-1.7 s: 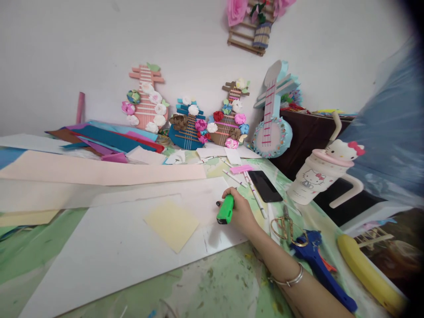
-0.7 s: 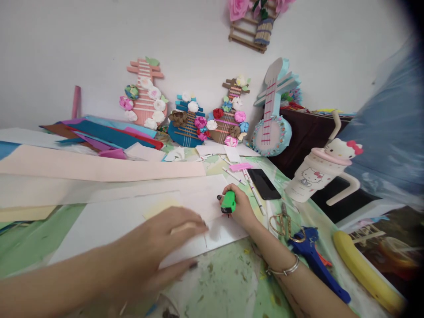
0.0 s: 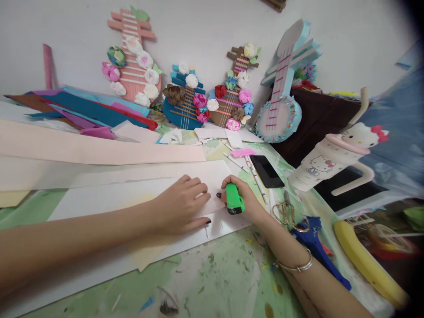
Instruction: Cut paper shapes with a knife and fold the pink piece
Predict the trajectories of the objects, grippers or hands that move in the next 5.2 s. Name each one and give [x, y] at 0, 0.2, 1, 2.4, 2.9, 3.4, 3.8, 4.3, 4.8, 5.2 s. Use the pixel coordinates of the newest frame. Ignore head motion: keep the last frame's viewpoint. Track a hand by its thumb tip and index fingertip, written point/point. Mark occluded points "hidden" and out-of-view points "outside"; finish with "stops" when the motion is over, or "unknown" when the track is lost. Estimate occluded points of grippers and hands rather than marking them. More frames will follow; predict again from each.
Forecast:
green utility knife: [233, 198] [232, 202] [229, 201] [228, 203] [226, 203] stops
long pale pink paper sheet: [109, 164] [123, 165] [157, 163] [164, 165] stops
left hand: [208, 217]/[205, 204] [212, 217]/[215, 210] [210, 221]/[213, 213] stops
right hand: [219, 194]/[224, 190] [220, 199]/[223, 193] [220, 202]/[220, 198] [220, 208]/[219, 198] [218, 207]/[219, 197] [221, 209]/[218, 197] [221, 208]/[218, 197] [220, 205]/[220, 196] stops

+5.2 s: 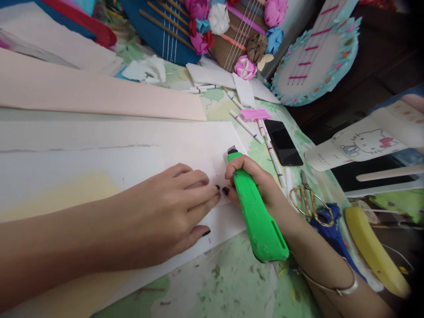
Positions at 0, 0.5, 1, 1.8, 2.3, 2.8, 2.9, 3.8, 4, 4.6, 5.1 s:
green utility knife: [255, 209] [254, 209] [252, 204] [252, 206] [250, 206] [254, 181] [249, 185] stops
gold-handled scissors: [309, 197] [309, 197] [309, 197] [309, 197] [309, 197] [326, 199] [330, 200] [373, 205] outside hidden hidden
long pale pink paper sheet: [116, 120] [112, 120] [111, 120] [111, 120] [110, 120] [90, 111] [83, 107] outside hidden hidden [54, 209]
left hand: [209, 221]/[217, 206] [209, 223]/[217, 207] [211, 223]/[216, 204] [211, 225]/[216, 203] [211, 224]/[214, 204] [205, 202]/[222, 197] [201, 199]/[226, 193] [183, 188]/[225, 182] [188, 196]/[221, 189] outside/[212, 308] outside
right hand: [227, 194]/[230, 182] [228, 194]/[229, 180] [225, 191]/[230, 177] [231, 192]/[227, 177] [232, 193]/[226, 177] [257, 177]/[244, 163] [265, 176]/[244, 158] [348, 211]/[344, 190] [399, 271]/[378, 222] unknown

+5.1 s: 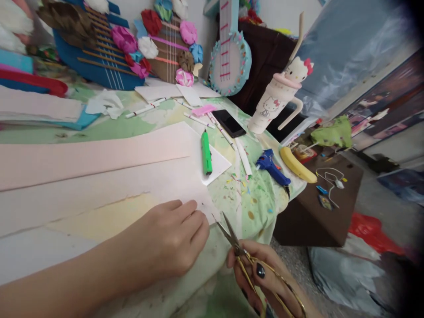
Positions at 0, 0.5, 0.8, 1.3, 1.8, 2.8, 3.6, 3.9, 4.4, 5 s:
gold-handled scissors: [248, 261] [244, 270] [241, 273] [237, 271] [237, 273] [234, 276] [235, 274] [233, 271] [230, 273] [229, 276]
long pale pink paper sheet: [109, 175] [134, 174] [139, 175] [141, 175] [138, 175] [139, 176] [139, 177] [136, 178] [133, 180] [132, 181]
left hand: [201, 228]/[204, 227] [203, 256]/[210, 246] [203, 271]/[214, 253] [202, 275]/[216, 259] [203, 286]/[217, 264] [205, 295]/[216, 269] [204, 279]/[211, 261] [203, 296]/[211, 274] [195, 312]/[214, 283] [195, 311]/[214, 286]
right hand: [255, 269]/[230, 260] [247, 280]/[226, 278] [244, 282]/[222, 284] [240, 282]/[221, 284] [232, 279]/[216, 280] [217, 293]/[214, 283] [235, 290]/[218, 287] [232, 281]/[217, 281] [216, 291]/[211, 282] [212, 295]/[210, 287]

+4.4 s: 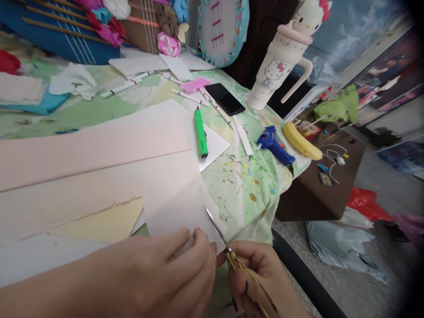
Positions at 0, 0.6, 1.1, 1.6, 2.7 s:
long pale pink paper sheet: [113, 168] [112, 169] [113, 173] [112, 175] [112, 178]
left hand: [197, 297]/[216, 268] [197, 297]/[216, 271] [193, 305]/[217, 276] [192, 310]/[217, 279] [193, 304]/[214, 281]
right hand: [218, 276]/[214, 266] [214, 280]/[212, 270] [234, 279]/[214, 271] [226, 277]/[215, 281] [239, 283]/[210, 272]

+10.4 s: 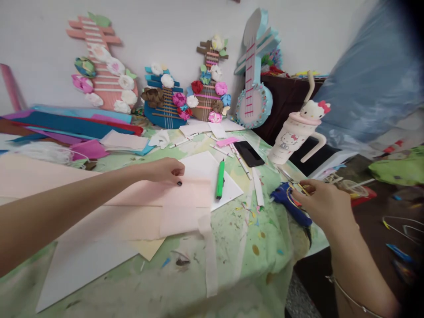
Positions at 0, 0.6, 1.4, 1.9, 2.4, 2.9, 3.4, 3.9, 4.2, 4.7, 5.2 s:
green utility knife: [220, 179] [220, 179] [220, 179] [220, 179] [220, 179] [220, 179] [220, 179] [220, 179] [220, 179] [222, 171] [203, 164]
gold-handled scissors: [295, 188] [255, 171] [244, 177] stops
long pale pink paper sheet: [123, 201] [113, 187] [66, 190] [64, 191] [71, 192] [77, 191] [81, 190] [79, 191] [81, 190] [78, 192] [70, 194]
left hand: [179, 183]/[175, 178] [162, 159]/[156, 155] [169, 165]/[167, 165] [170, 165]/[169, 163] [166, 194]/[171, 193] [164, 200]/[173, 196] [161, 199]/[172, 195] [160, 200]/[168, 200] [159, 200]/[163, 203] [157, 199]/[158, 206] [157, 199]/[159, 204]
right hand: [295, 190]/[299, 186] [261, 176]/[258, 171] [195, 187]/[181, 184] [199, 190]/[184, 192] [200, 192]/[186, 195] [196, 192]/[179, 193] [201, 191]/[187, 190] [201, 190]/[190, 195] [213, 167]/[223, 170] [217, 167]/[224, 156] [199, 169]/[200, 168]

